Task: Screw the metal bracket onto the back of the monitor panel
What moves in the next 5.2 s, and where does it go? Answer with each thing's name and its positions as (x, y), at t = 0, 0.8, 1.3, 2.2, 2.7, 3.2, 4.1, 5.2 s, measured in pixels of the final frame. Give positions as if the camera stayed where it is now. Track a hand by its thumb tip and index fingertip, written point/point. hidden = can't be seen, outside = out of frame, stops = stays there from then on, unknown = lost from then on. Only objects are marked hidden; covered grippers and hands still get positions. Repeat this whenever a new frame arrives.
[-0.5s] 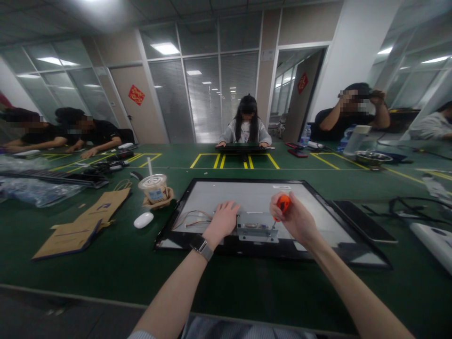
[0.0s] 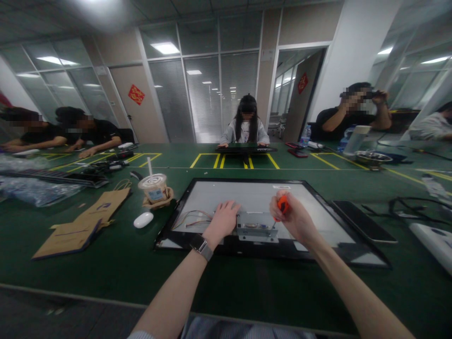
right hand: (285, 194)/(280, 201) (282, 196)/(276, 204) (284, 194)/(278, 197) (280, 196)/(276, 202) (282, 196)/(275, 201) (281, 198)/(278, 201) (279, 200)/(278, 203) (275, 199)/(275, 204)

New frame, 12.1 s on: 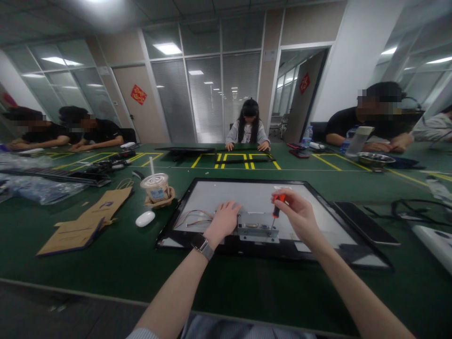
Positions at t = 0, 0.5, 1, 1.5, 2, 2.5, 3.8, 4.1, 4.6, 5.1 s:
right hand: (275, 201)/(275, 197) (276, 202)/(272, 195) (277, 200)/(272, 196) (273, 202)/(275, 195) (274, 201)/(270, 194) (270, 203)/(272, 194) (272, 203)/(271, 190) (267, 207)/(264, 195) (280, 199)/(272, 200) (276, 203)/(273, 202)

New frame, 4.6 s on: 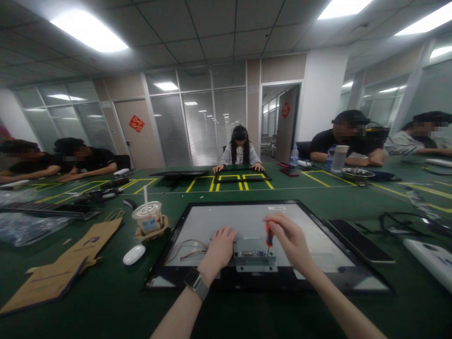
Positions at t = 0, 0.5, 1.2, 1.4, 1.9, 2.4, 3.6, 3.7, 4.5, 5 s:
right hand: (270, 223)/(264, 223) (267, 227)/(264, 225) (274, 218)/(267, 216) (270, 223)/(267, 221) (272, 222)/(269, 221) (272, 221)/(268, 220) (266, 226)/(261, 216) (266, 226)/(261, 214) (273, 218)/(264, 209) (272, 220)/(264, 215)

